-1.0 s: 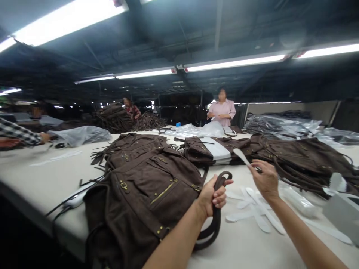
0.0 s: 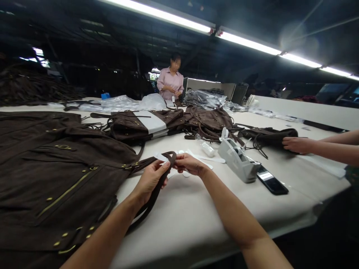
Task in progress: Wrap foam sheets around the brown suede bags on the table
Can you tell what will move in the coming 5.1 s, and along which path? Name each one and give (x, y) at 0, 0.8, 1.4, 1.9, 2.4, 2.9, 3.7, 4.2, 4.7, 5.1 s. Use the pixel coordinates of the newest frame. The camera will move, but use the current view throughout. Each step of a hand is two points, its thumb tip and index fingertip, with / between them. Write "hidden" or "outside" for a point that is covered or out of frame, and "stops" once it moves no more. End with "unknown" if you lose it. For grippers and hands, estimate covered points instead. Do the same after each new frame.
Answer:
brown suede bag: (56, 191) (34, 221) (45, 216) (46, 215) (38, 217) (26, 201) (53, 195) (44, 193) (36, 184) (33, 183)
white foam strip: (163, 158) (176, 159) (167, 158) (167, 160) (171, 158) (168, 161) (170, 159) (167, 162) stops
left hand: (172, 161)/(169, 166) (171, 154)/(174, 160) (170, 158)/(167, 161) (166, 162)/(165, 161) (167, 159)/(170, 162) (165, 159)/(167, 164) (170, 156)/(167, 157) (165, 161)/(166, 165) (167, 165)/(167, 170) (164, 165)/(163, 168)
right hand: (171, 163)/(171, 165) (175, 156)/(170, 157) (169, 160)/(170, 160) unknown

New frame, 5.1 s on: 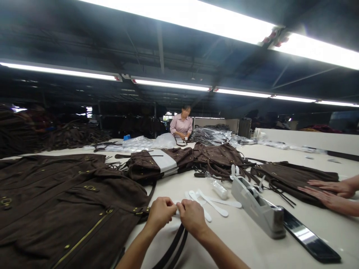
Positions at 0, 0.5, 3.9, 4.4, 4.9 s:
brown suede bag: (70, 224) (68, 232) hidden (112, 229) hidden
left hand: (176, 208)/(175, 212) (169, 192)/(166, 195) unknown
right hand: (179, 203)/(179, 211) (183, 197)/(187, 211) unknown

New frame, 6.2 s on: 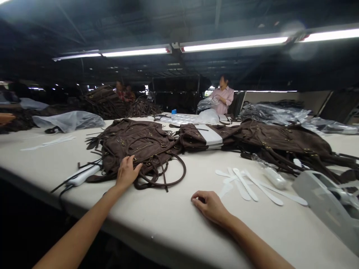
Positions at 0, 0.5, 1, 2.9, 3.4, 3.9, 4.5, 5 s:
brown suede bag: (137, 149) (138, 145) (136, 144) (137, 191) (149, 156) (159, 167) (168, 161) (163, 166)
left hand: (142, 163)/(137, 158) (136, 151)/(133, 154) (138, 123)/(142, 126) (125, 190)/(124, 196) (142, 148)/(134, 140) (221, 200)/(218, 197) (217, 181)/(220, 186) (206, 172)/(208, 171)
right hand: (195, 200)/(192, 202) (196, 200)/(192, 201) (196, 196)/(193, 200) (226, 221)/(221, 200) (200, 191)/(203, 187) (212, 163)/(210, 169) (233, 182)/(231, 179) (229, 183)/(228, 176)

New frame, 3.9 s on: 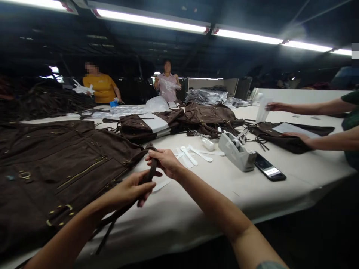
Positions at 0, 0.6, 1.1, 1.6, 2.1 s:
brown suede bag: (62, 176) (84, 164) (80, 172) (57, 180) (55, 185)
white foam strip: (162, 185) (162, 185) (162, 185) (172, 184) (175, 191)
left hand: (158, 178)/(159, 177) (157, 163)/(163, 167) (146, 159)/(150, 157) (148, 161)/(154, 163) (162, 170)/(162, 176)
right hand: (149, 148)/(149, 155) (180, 159)/(179, 157) (174, 161)/(173, 156) (172, 184)/(168, 181) (173, 179)/(172, 179)

